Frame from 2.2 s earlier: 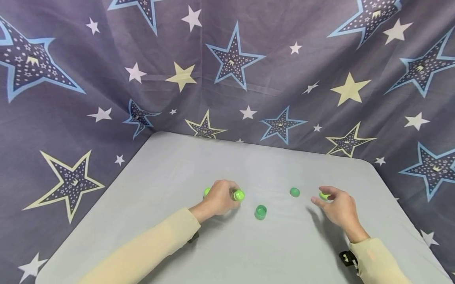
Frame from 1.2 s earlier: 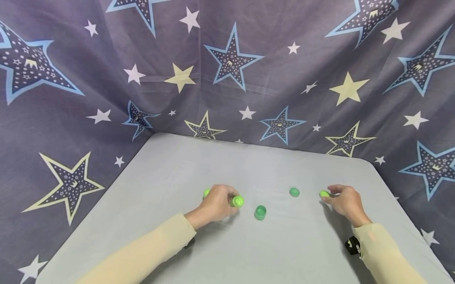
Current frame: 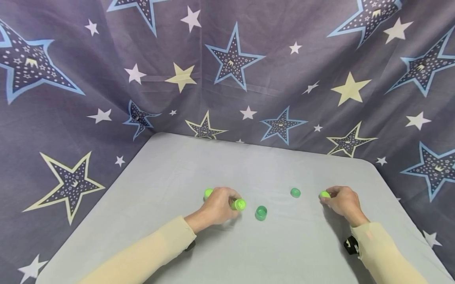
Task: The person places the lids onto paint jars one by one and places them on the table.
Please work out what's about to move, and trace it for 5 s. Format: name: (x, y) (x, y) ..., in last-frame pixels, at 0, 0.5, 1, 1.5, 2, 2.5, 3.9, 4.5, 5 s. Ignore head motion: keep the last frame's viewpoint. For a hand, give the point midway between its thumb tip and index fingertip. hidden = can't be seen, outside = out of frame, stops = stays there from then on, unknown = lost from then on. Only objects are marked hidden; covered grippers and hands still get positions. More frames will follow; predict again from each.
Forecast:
lime green paint jar: (239, 205) (240, 207) (241, 208) (242, 211) (242, 210) (245, 212) (250, 220) (253, 223) (253, 225)
lime green lid: (325, 195) (319, 194) (307, 197) (298, 202) (290, 205) (286, 209) (273, 220) (265, 224) (263, 224)
left hand: (234, 208) (235, 209) (236, 211) (238, 213) (238, 212) (241, 215) (246, 222) (248, 225) (250, 226)
right hand: (318, 195) (311, 194) (299, 196) (290, 201) (283, 205) (278, 209) (264, 221) (260, 225) (256, 225)

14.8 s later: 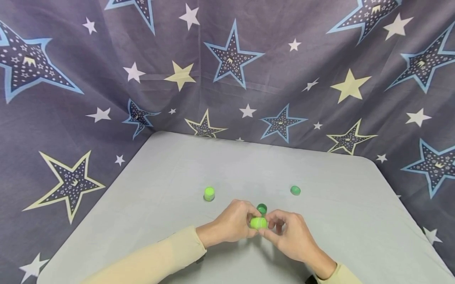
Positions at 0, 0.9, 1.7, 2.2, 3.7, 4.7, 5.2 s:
lime green paint jar: (255, 223) (256, 223) (256, 222) (256, 222) (249, 205) (234, 187) (230, 183)
lime green lid: (264, 223) (263, 226) (263, 224) (263, 223) (254, 203) (237, 185) (231, 181)
left hand: (254, 226) (254, 225) (254, 225) (254, 226) (245, 207) (230, 189) (223, 185)
right hand: (256, 226) (260, 222) (256, 226) (256, 226) (261, 221) stops

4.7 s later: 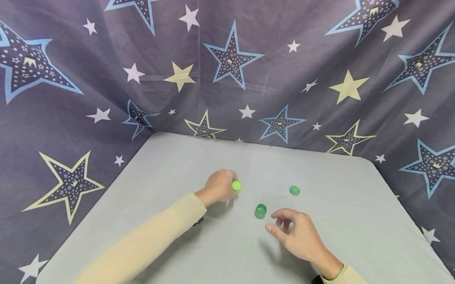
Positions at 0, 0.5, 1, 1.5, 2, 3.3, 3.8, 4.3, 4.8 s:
lime green lid: (237, 185) (231, 181) (229, 183) hidden hidden (227, 183) stops
left hand: (229, 189) (223, 185) (223, 182) (236, 184) (244, 195) (254, 208) stops
right hand: (263, 221) (263, 221) (264, 220) (264, 219) (268, 216) (272, 213) (272, 213) (272, 213) (274, 210)

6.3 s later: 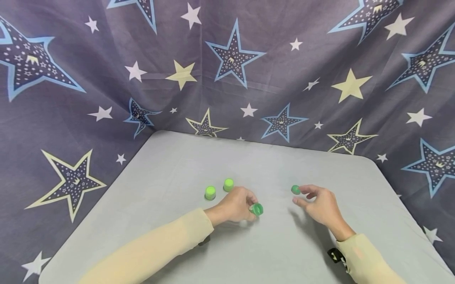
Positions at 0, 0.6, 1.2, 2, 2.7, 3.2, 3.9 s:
dark green lid: (296, 189) (296, 189) (296, 189) (295, 189) (294, 191) (288, 196) (279, 205)
right hand: (290, 192) (291, 189) (290, 188) (290, 189) (288, 191) (282, 196) (272, 206)

